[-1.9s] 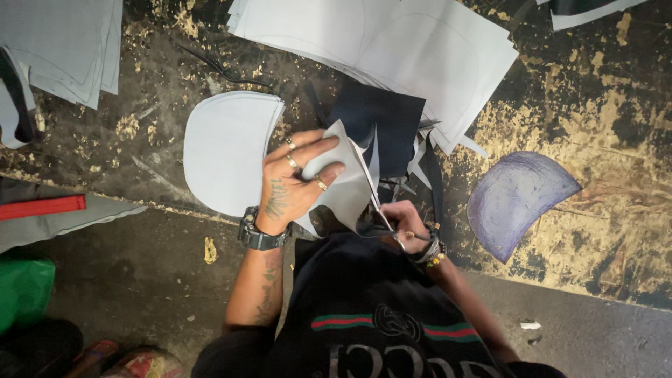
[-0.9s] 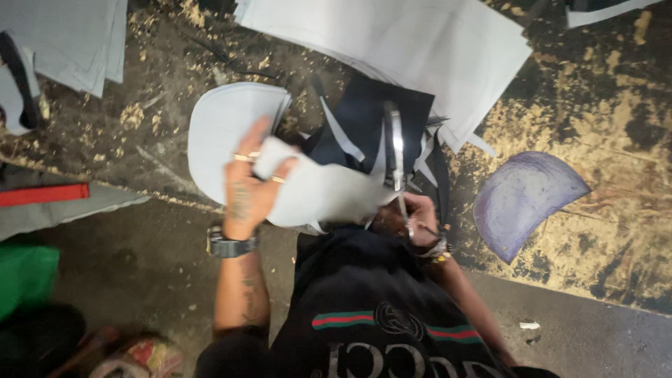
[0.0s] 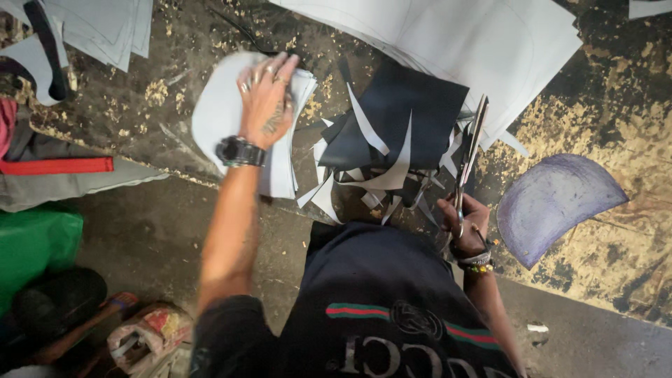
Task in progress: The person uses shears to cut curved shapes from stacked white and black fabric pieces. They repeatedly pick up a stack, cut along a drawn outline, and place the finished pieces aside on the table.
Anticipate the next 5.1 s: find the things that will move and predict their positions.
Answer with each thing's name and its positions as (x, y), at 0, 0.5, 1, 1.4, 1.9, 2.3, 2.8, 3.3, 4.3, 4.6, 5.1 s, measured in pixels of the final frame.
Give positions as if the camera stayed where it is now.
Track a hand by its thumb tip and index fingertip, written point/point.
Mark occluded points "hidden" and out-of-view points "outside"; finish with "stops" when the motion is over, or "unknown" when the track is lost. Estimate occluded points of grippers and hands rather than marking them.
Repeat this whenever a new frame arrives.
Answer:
metal shears: (466, 170) (456, 173) (451, 175) (458, 176) (459, 181) (464, 183) (467, 175) (468, 178) (442, 177) (414, 177) (399, 173)
curved white and black fabric piece: (244, 118) (253, 121) (255, 118) (264, 119) (272, 122) stops
white and black fabric sheet with one outline: (401, 118) (401, 118) (401, 118) (401, 118) (438, 110) (429, 119) (406, 74) (417, 120) (442, 102) (425, 71) (437, 90)
left hand: (279, 98)/(283, 70) (255, 157)/(236, 133) (258, 142)/(251, 135) (271, 146)/(265, 142) (379, 155)/(353, 119) (377, 156)/(358, 144) (401, 144)/(413, 135) (361, 168)/(346, 156) (366, 123)/(373, 112) (379, 102)/(355, 65) (375, 122)/(351, 79)
right hand: (440, 202)/(444, 205) (434, 203)/(438, 208) (429, 206)/(431, 209) (434, 205)/(436, 207) (437, 209)/(440, 208) (440, 208)/(442, 213) (442, 205)/(444, 208) (442, 207)/(443, 208) (420, 212)/(422, 213) (411, 228)/(402, 221) (399, 220)/(386, 199)

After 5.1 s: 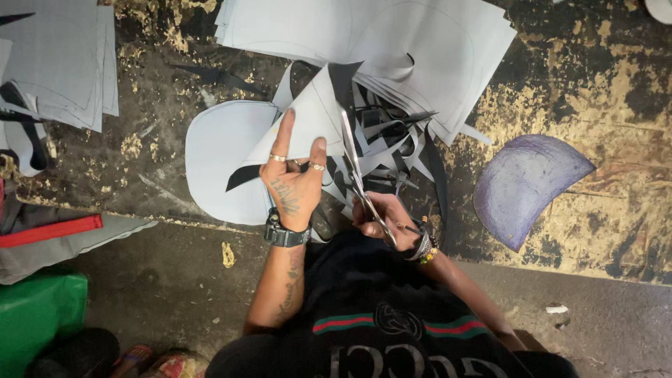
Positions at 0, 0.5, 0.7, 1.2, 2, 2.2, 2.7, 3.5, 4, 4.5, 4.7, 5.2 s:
metal shears: (359, 185) (357, 182) (354, 178) (359, 178) (376, 183) (379, 183) (384, 227) (372, 197) (365, 187) (362, 179) stops
white and black fabric sheet with one outline: (302, 124) (301, 125) (298, 126) (299, 133) (343, 131) (364, 101) (326, 193) (282, 156) (283, 154) (294, 149) stops
left hand: (322, 143)/(288, 110) (324, 150)/(286, 114) (324, 152)/(284, 115) (334, 157)/(296, 122) (359, 194)/(315, 142) (298, 171)/(279, 145) (291, 160)/(310, 139) (290, 179)/(276, 159) (295, 180)/(284, 160) (313, 188)/(304, 169) (312, 188)/(303, 170) (310, 186)/(297, 171)
right hand: (366, 231)/(355, 212) (360, 228)/(360, 216) (352, 223)/(364, 219) (349, 215)/(359, 216) (365, 207)/(367, 203) (384, 225)/(385, 222) (378, 248)/(383, 243) (375, 239)/(383, 229) (365, 231)/(367, 228) (357, 221)/(356, 215) (358, 224)/(357, 214) (358, 229)/(354, 210)

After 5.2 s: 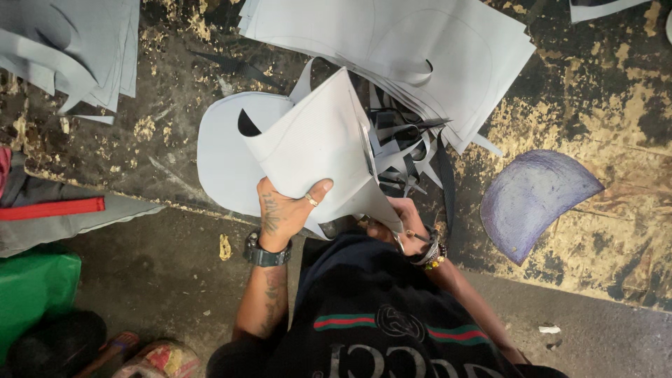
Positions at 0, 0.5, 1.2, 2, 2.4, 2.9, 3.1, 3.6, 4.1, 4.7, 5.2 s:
metal shears: (376, 181) (375, 179) (383, 184) (409, 173) (441, 161) (441, 145) (428, 140) (373, 192) (356, 201) (358, 196) (367, 190)
white and black fabric sheet with one outline: (315, 145) (315, 145) (329, 159) (307, 179) (337, 223) (350, 165) (354, 159) (313, 116) (315, 123) (318, 125) (331, 130)
left hand: (328, 183)/(316, 167) (330, 184)/(319, 169) (344, 198)/(336, 177) (318, 208)/(309, 182) (325, 233)/(336, 189) (373, 222)/(355, 179) (354, 189)/(343, 161) (324, 154)/(286, 127) (332, 159)/(289, 135) (335, 160)/(299, 135) (347, 177)/(307, 146)
right hand: (369, 231)/(366, 213) (363, 222)/(365, 212) (363, 211)/(362, 202) (388, 204)/(391, 205) (392, 210)/(403, 197) (389, 174)/(396, 175) (378, 174)/(386, 176) (372, 239)/(368, 227) (355, 245)/(358, 229) (350, 235)/(368, 238) (355, 229)/(365, 227)

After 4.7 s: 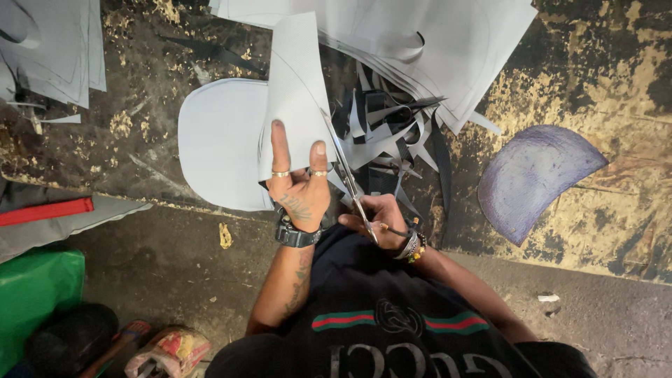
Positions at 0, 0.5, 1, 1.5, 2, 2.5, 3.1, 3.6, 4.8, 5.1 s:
metal shears: (348, 178) (357, 172) (360, 168) (367, 164) (367, 168) (370, 167) (374, 169) (372, 171) (381, 184) (383, 185)
white and black fabric sheet with one outline: (296, 107) (310, 112) (312, 126) (307, 143) (292, 122) (287, 142) (296, 140) (289, 123) (286, 144) (284, 134)
left hand: (318, 145)/(275, 120) (332, 162)/(285, 132) (334, 175)/(296, 144) (317, 177)/(300, 153) (304, 178)/(260, 140) (292, 191)/(262, 141) (285, 203)/(269, 151) (282, 185)/(252, 136) (270, 181)/(260, 151) (281, 184)/(259, 137)
right hand: (341, 221)/(361, 221) (346, 214)/(357, 211) (349, 209)/(366, 211) (355, 204)/(367, 206) (354, 209)/(368, 209) (356, 209)/(369, 205) (358, 207)/(377, 209) (357, 210)/(374, 211) (373, 220)/(392, 220) (374, 224)/(394, 221)

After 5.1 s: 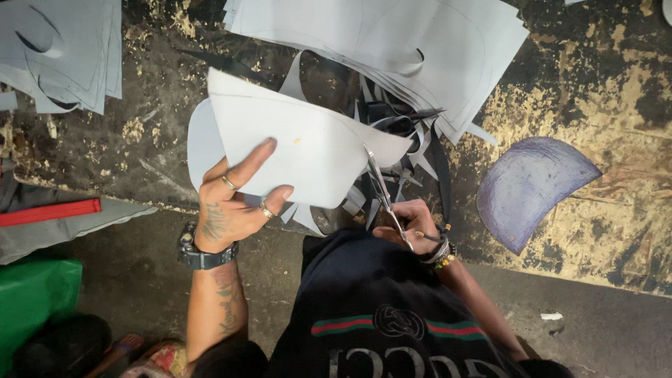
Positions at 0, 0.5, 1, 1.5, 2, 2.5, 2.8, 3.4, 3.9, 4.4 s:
metal shears: (384, 195) (381, 199) (382, 194) (383, 199) (385, 200) (378, 199) (377, 200) (373, 203) (374, 191) (416, 166)
white and black fabric sheet with one outline: (292, 142) (292, 153) (303, 156) (299, 157) (311, 174) (307, 167) (319, 189) (314, 200) (308, 201) (205, 133)
left hand: (287, 189)/(269, 143) (281, 192)/(265, 144) (293, 194)/(274, 145) (284, 195)/(281, 151) (292, 208)/(310, 165) (303, 195)/(308, 168) (311, 204)/(317, 164) (314, 214)/(329, 177) (305, 202)/(317, 177) (220, 181)/(208, 188)
right hand: (375, 232)/(395, 230) (371, 238)/(388, 232) (373, 238)/(381, 223) (375, 232)/(386, 225) (383, 239)/(393, 225) (378, 234)/(380, 225) (375, 236)/(389, 224) (370, 238)/(378, 224) (368, 224)/(375, 221) (399, 203)/(405, 207)

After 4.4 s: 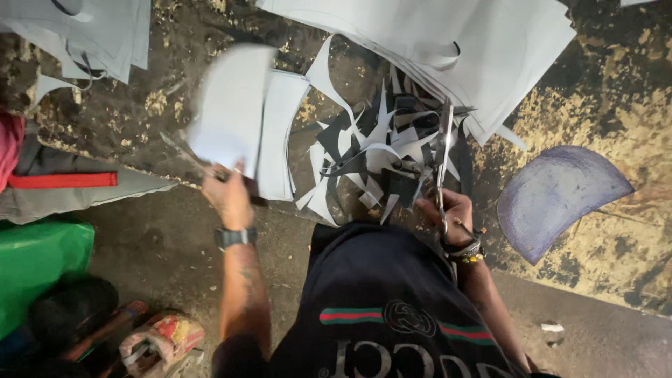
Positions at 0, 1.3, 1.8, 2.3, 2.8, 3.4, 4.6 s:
metal shears: (442, 168) (442, 166) (439, 165) (439, 168) (442, 171) (457, 200) (423, 231)
white and black fabric sheet with one outline: (231, 110) (250, 119) stops
large white fabric sheet with two outlines: (416, 32) (416, 32) (417, 18) (430, 7) outside (362, 39) (378, 102)
left hand: (240, 160)/(228, 166) outside outside outside outside (413, 125)/(423, 125) (346, 149)/(331, 144)
right hand: (420, 203)/(424, 208) (422, 191)/(426, 195) (422, 187)/(427, 192) (421, 192)/(426, 194) (423, 196)/(430, 197) (439, 201)/(440, 205) (436, 264)/(441, 269)

